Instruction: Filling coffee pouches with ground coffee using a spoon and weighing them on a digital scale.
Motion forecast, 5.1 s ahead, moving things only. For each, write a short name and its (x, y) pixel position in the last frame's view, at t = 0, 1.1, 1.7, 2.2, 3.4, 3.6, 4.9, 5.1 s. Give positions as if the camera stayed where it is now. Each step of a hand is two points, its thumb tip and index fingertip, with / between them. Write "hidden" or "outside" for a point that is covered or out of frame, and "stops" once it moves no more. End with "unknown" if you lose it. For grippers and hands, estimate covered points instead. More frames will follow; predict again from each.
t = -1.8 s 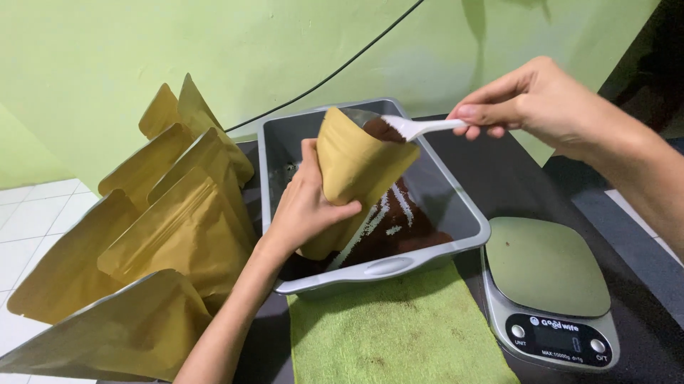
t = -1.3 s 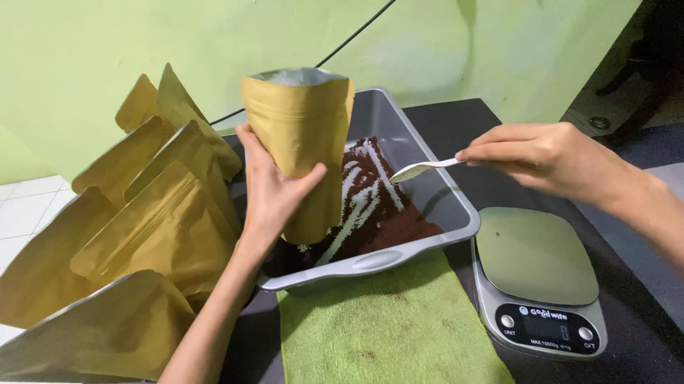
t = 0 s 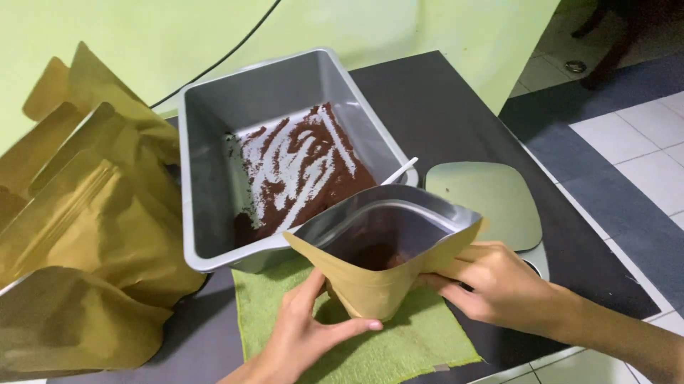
white plastic spoon: (397, 174) (397, 174) (397, 174) (397, 174) (374, 201) (371, 203) (303, 192) (328, 182)
gold stand-up pouch: (376, 261) (517, 137) (513, 135) (513, 134) (212, 88) (214, 89) (176, 74) (172, 77)
left hand: (380, 328)/(350, 251) (478, 213)/(444, 146) (451, 183)/(433, 149) (537, 193)/(460, 116) (256, 134)/(161, 76) (252, 139)/(168, 86) (226, 123)/(127, 81) (227, 125)/(126, 80)
right hand: (427, 286)/(422, 278) (564, 201)/(559, 186) (580, 216)/(571, 211) (578, 219)/(571, 214) (378, 200)/(388, 183) (386, 207)/(396, 191) (316, 187)/(319, 190) (339, 181)/(345, 177)

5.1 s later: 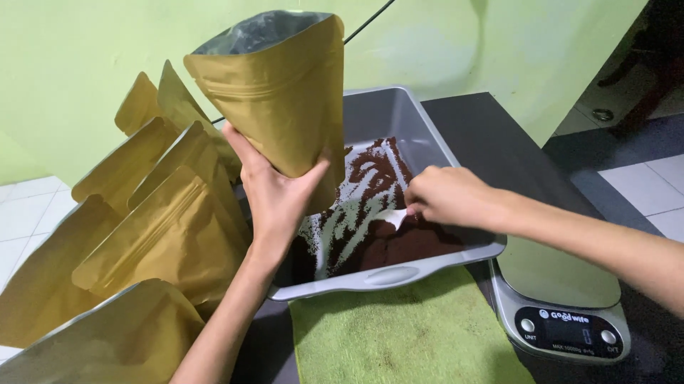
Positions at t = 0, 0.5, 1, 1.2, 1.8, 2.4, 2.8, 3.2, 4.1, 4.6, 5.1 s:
white plastic spoon: (398, 217) (391, 220) (467, 91) (434, 71) (405, 182) (376, 220) (440, 145) (415, 45) (474, 241) (494, 228) (494, 228)
gold stand-up pouch: (280, 107) (304, 124) (345, 162) (354, 164) (303, 121) (300, 115) (319, 134) (343, 148) (305, 110) (414, 303) (467, 301)
left hand: (324, 156)/(242, 107) (336, 170)/(273, 117) (350, 198)/(324, 151) (351, 204)/(331, 155) (339, 168)/(269, 117) (338, 160)/(265, 117) (342, 169)/(285, 126) (356, 186)/(309, 133) (373, 194)/(193, 118) outside/(380, 272) outside/(449, 298)
right hand: (407, 216)/(411, 213) (403, 216)/(401, 218) (500, 93)/(492, 98) (457, 76)/(456, 70) (431, 168)/(430, 170) (391, 213)/(386, 213) (461, 143)/(449, 140) (439, 49)/(427, 42) (466, 231)/(458, 222) (496, 338)/(478, 323) (525, 341)/(513, 329)

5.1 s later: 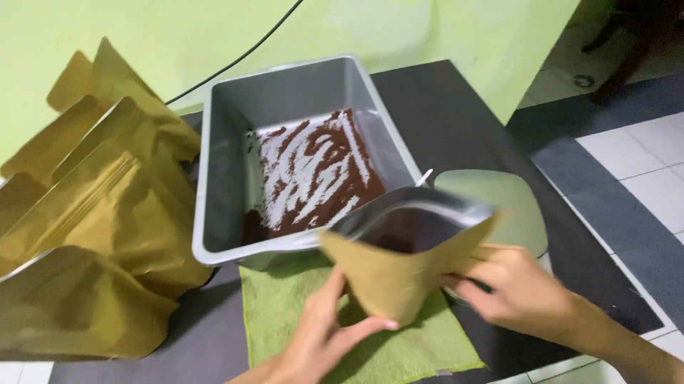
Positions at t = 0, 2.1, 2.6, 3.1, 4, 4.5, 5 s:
gold stand-up pouch: (404, 256) (506, 153) (522, 148) (491, 246) (380, 303) (377, 308) (370, 316)
right hand: (448, 286)/(440, 277) (605, 230)/(600, 213) (556, 164)/(553, 161) (542, 254)/(531, 251) (429, 272)/(427, 271) (407, 297)/(410, 265) (389, 281)/(409, 286)

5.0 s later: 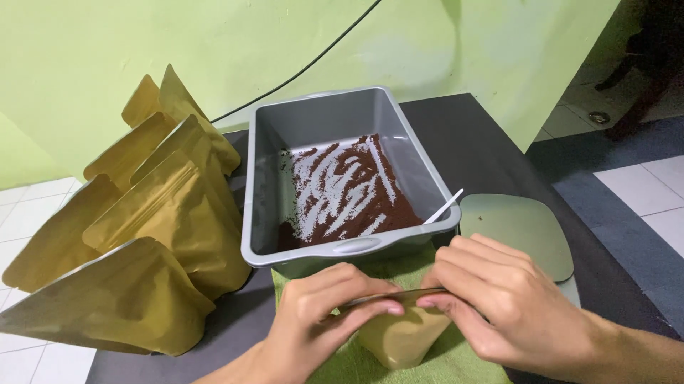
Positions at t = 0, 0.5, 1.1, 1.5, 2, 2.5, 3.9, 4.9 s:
gold stand-up pouch: (401, 325) (391, 332) (401, 324) (406, 333) outside outside (124, 316) (124, 316)
gold stand-up pouch: (123, 301) (123, 301) (123, 301) (123, 301) (123, 301) (152, 289) (389, 298) (396, 302)
left hand: (397, 311)/(397, 285) (364, 305)/(372, 308) (365, 309)/(372, 305) (372, 311)/(395, 294) outside/(39, 363) outside/(38, 365) (407, 247)/(385, 268) (376, 235)/(354, 244)
right hand: (421, 291)/(439, 297) (397, 295)/(407, 306) (444, 305)/(436, 294) (426, 305)/(433, 288) (39, 372)/(82, 325) (129, 261)/(127, 258) (424, 290)/(427, 237) (412, 324)/(442, 335)

